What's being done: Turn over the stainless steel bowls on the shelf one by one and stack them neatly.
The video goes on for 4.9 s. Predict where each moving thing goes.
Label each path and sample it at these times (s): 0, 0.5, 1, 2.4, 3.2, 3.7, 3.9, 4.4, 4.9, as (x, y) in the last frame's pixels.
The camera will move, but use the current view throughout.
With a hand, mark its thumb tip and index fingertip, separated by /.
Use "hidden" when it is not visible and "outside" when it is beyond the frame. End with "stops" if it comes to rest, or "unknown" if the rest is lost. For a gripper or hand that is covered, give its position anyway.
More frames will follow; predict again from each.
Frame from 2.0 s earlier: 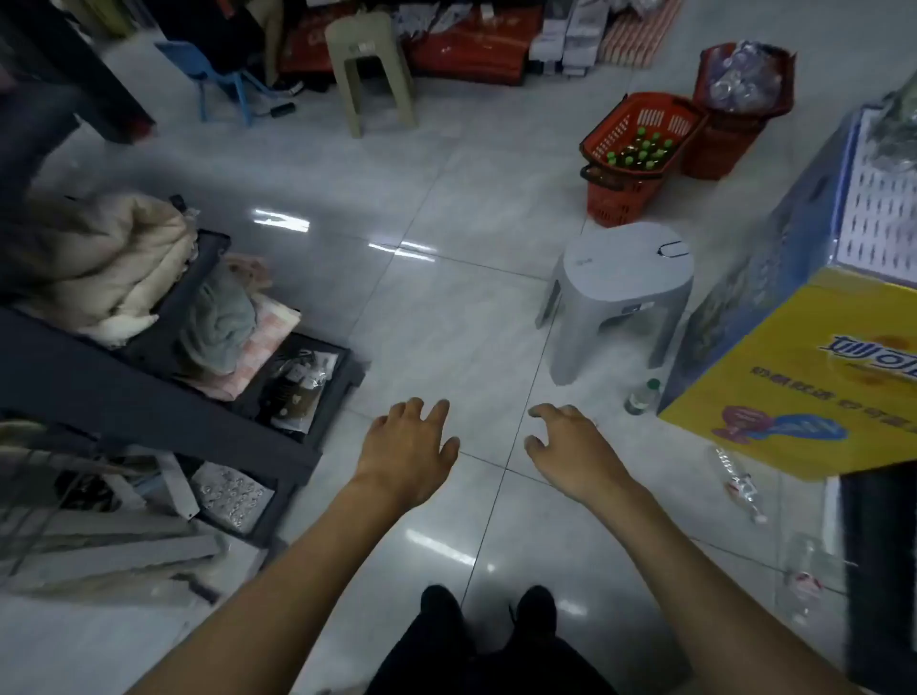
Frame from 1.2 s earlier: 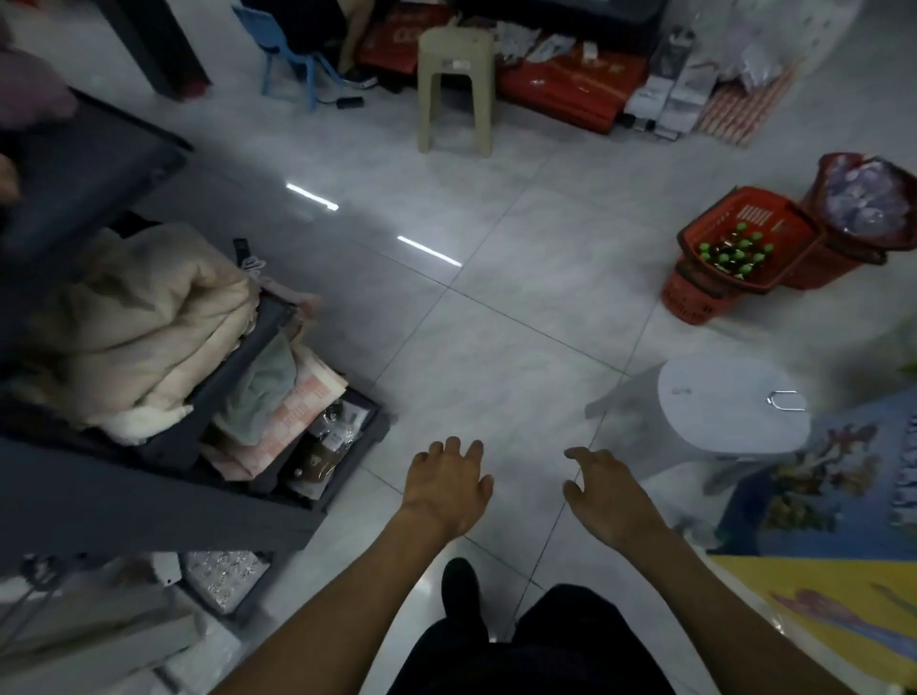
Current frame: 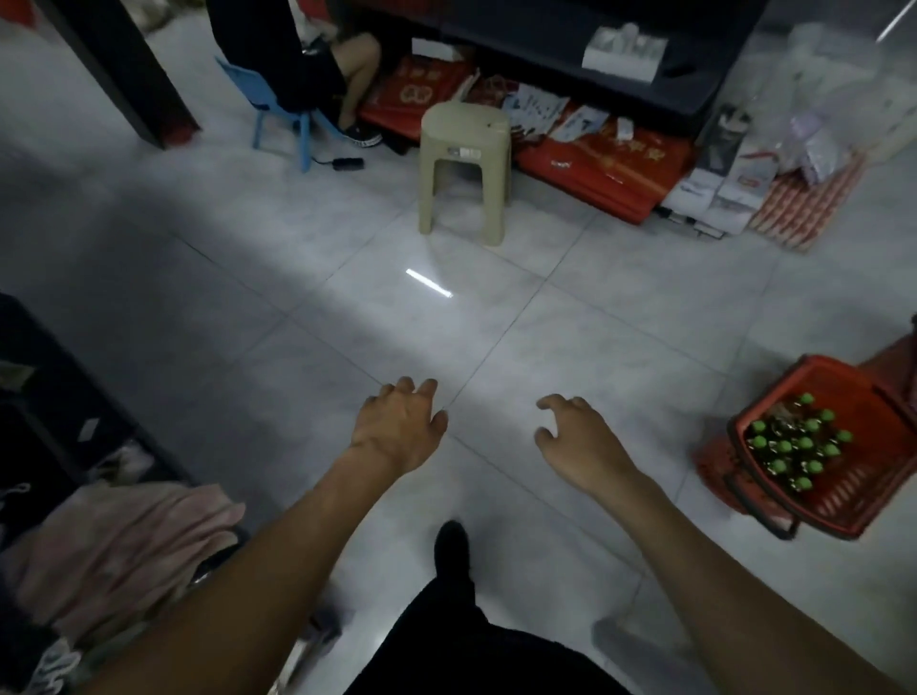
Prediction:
left hand: (444, 409)/(429, 378) (465, 234)/(458, 218) (483, 109)/(475, 100) outside outside outside outside outside outside
right hand: (541, 423)/(539, 397) (544, 244)/(547, 234) (548, 130)/(549, 128) outside outside outside outside outside outside

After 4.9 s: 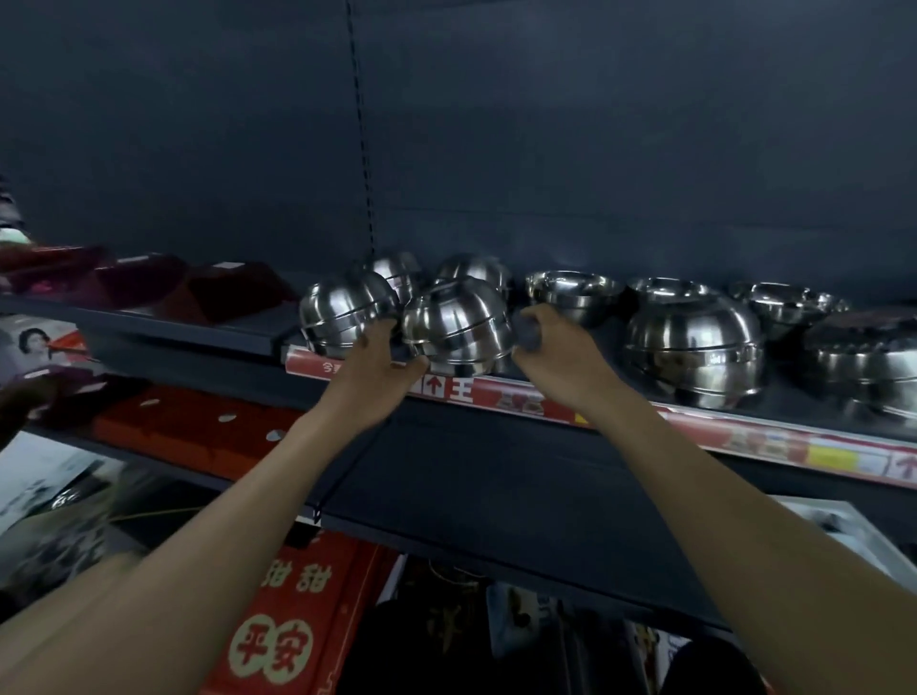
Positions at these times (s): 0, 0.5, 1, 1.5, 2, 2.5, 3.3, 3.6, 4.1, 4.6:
stainless steel bowl: (456, 314) (451, 310) (463, 317) (461, 318) (462, 310) (531, 283) (571, 340) (573, 332) (573, 323) (586, 249)
left hand: (428, 354)/(402, 317) (447, 334)/(417, 297) (462, 347)/(428, 289) (422, 310)/(421, 302) (432, 310)/(438, 309) (500, 307)/(495, 260) (540, 378)/(521, 300) (544, 379)/(532, 297) (550, 351)/(545, 315) (557, 279)/(556, 259)
right hand: (515, 347)/(514, 317) (468, 324)/(491, 278) (487, 343)/(505, 297) (509, 320)/(513, 309) (505, 319)/(503, 311) (569, 287)/(581, 276) (604, 392)/(636, 307) (592, 401)/(624, 311) (594, 360)/(629, 314) (603, 280)/(616, 258)

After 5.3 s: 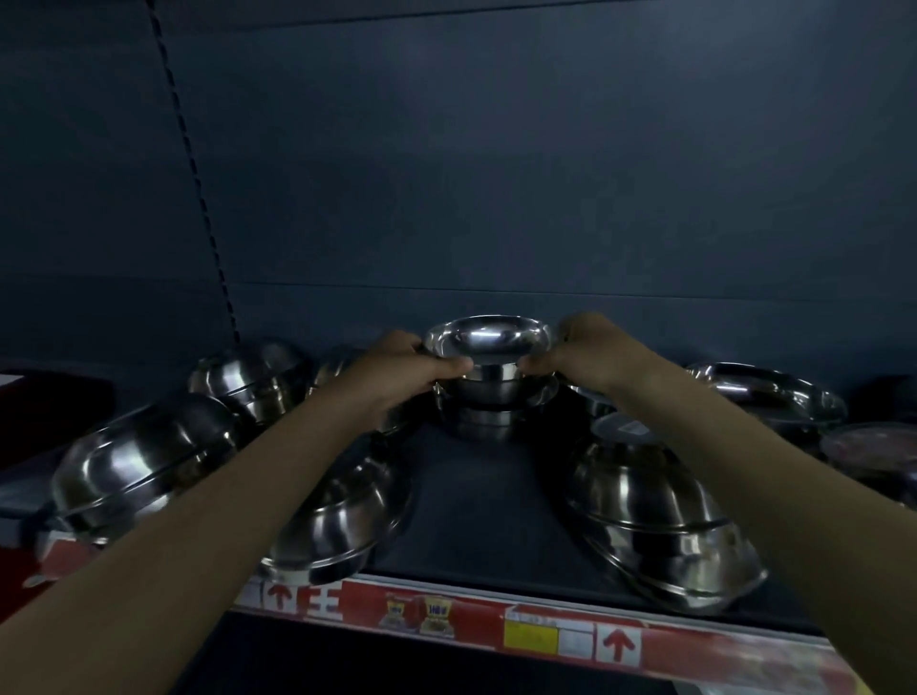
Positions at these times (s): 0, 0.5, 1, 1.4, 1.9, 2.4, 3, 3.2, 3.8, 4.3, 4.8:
stainless steel bowl: (489, 355) (491, 372) (485, 392) stops
stainless steel bowl: (344, 513) (344, 513) (344, 513) (344, 513) (317, 500) (315, 500) (343, 454) (364, 450) (396, 491) (391, 499) (402, 481)
left hand: (474, 369)/(463, 371) (478, 396)/(454, 399) (450, 381)/(430, 375) (277, 499)/(282, 461) (253, 513)/(261, 507) (273, 508)/(282, 505) (293, 487)/(280, 447) (329, 510)/(296, 438) (353, 563)/(317, 490) (345, 570)/(301, 450) (352, 551)/(352, 471)
right hand: (517, 367)/(537, 358) (527, 386)/(542, 359) (509, 361)/(509, 330) (391, 450)/(382, 423) (403, 470)/(408, 459) (399, 471)/(408, 506) (394, 475)/(424, 428) (418, 506)/(442, 401) (456, 545)/(478, 443) (444, 570)/(477, 451) (429, 540)/(453, 464)

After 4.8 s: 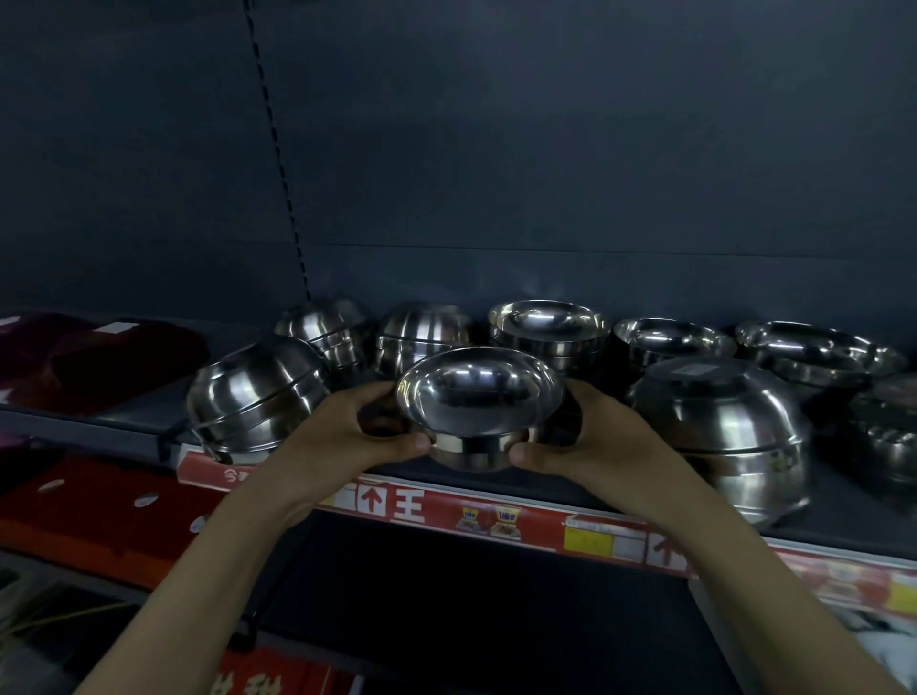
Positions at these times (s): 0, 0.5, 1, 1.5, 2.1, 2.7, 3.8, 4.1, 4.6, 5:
stainless steel bowl: (480, 404) (548, 283) (562, 285) (556, 304) stops
stainless steel bowl: (716, 407) (716, 407) (716, 407) (716, 407) (716, 407) (721, 405) (711, 419) (720, 412) (589, 380) (484, 393)
left hand: (441, 456)/(435, 396) (496, 312)/(490, 286) (518, 314)/(515, 293) (518, 336)/(510, 325) (605, 381)/(592, 353) (678, 454)/(636, 370) (658, 433)/(633, 385) (666, 435)/(642, 374) (523, 434)/(505, 346) (437, 448)/(402, 354)
right hand: (505, 451)/(522, 394) (573, 316)/(589, 305) (583, 322)/(593, 312) (578, 346)/(588, 335) (734, 327)/(739, 315) (774, 437)/(789, 390) (773, 467)/(779, 431) (791, 457)/(787, 409) (630, 412)/(660, 342) (535, 451)/(550, 350)

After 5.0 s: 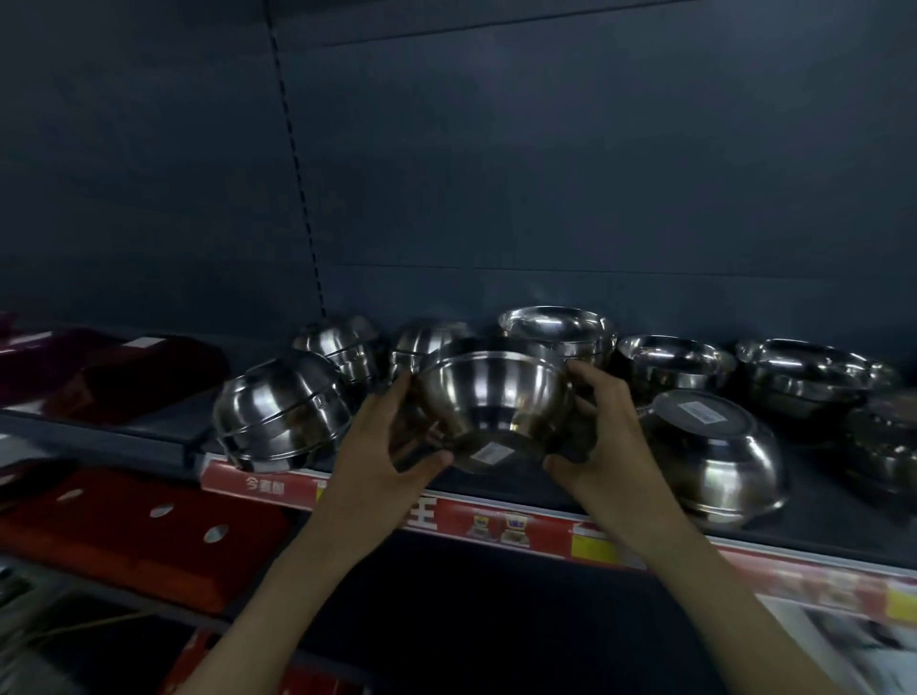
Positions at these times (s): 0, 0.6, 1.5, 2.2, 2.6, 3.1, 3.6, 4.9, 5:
stainless steel bowl: (494, 404) (487, 436) (500, 416) (552, 268) (554, 291) (557, 312) (562, 314) (575, 315) (575, 315)
stainless steel bowl: (714, 454) (714, 454) (714, 454) (714, 454) (714, 454) (714, 454) (714, 454) (710, 441) (709, 430)
left hand: (450, 456)/(418, 367) (451, 490)/(433, 401) (454, 458)/(447, 397) (508, 287)/(499, 248) (532, 298)/(515, 276) (528, 332)/(524, 303) (532, 336)/(520, 303) (623, 444)/(625, 405) (619, 441)/(623, 396)
right hand: (542, 460)/(556, 364) (560, 470)/(556, 424) (545, 462)/(548, 378) (562, 288)/(572, 244) (565, 314)/(571, 282) (568, 339)/(563, 323) (587, 330)/(603, 291) (764, 443)/(749, 472) (766, 435)/(749, 450)

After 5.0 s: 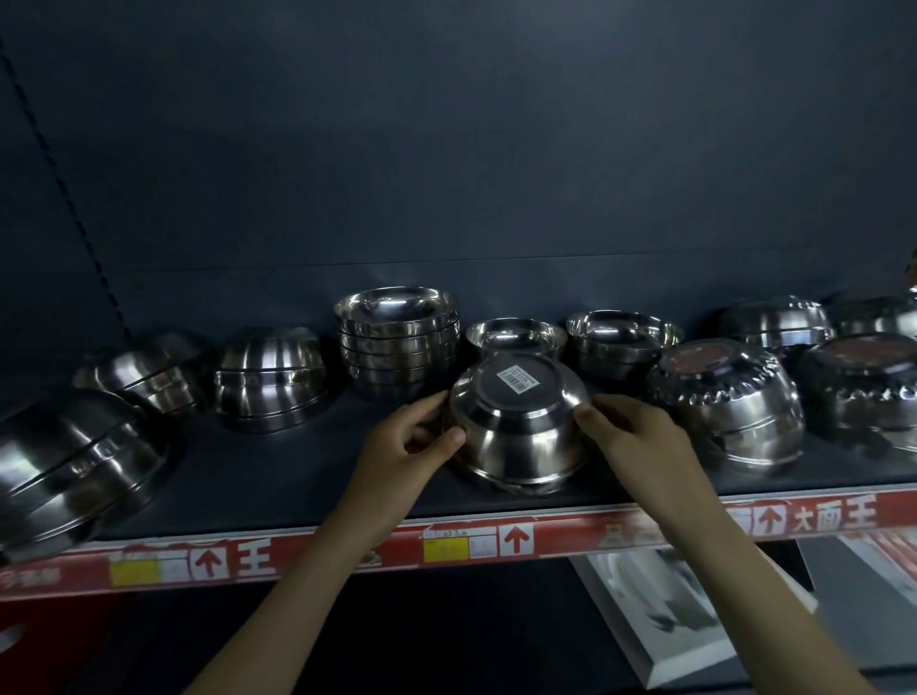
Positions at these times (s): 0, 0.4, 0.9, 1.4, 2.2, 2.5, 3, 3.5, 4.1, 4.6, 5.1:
stainless steel bowl: (519, 417) (504, 373) (500, 400) (500, 418) (501, 416) (500, 402) (424, 282) (383, 253) (394, 294) (391, 297) (372, 299)
left hand: (460, 433)/(460, 387) (452, 430)/(428, 371) (458, 433)/(425, 372) (449, 448)/(435, 413) (439, 442)/(442, 394) (441, 431)/(435, 371) (372, 318)/(363, 257) (342, 289)/(335, 243) (360, 310)/(354, 286) (361, 334)/(356, 315) (89, 469)/(83, 429)
right hand: (582, 405)/(572, 421) (543, 399)/(578, 341) (560, 442)/(580, 353) (580, 449)/(571, 407) (583, 428)/(570, 406) (583, 419)/(568, 380) (482, 308)/(497, 242) (416, 278)/(434, 223) (424, 301)/(434, 282) (425, 305)/(428, 301) (272, 382)/(267, 365)

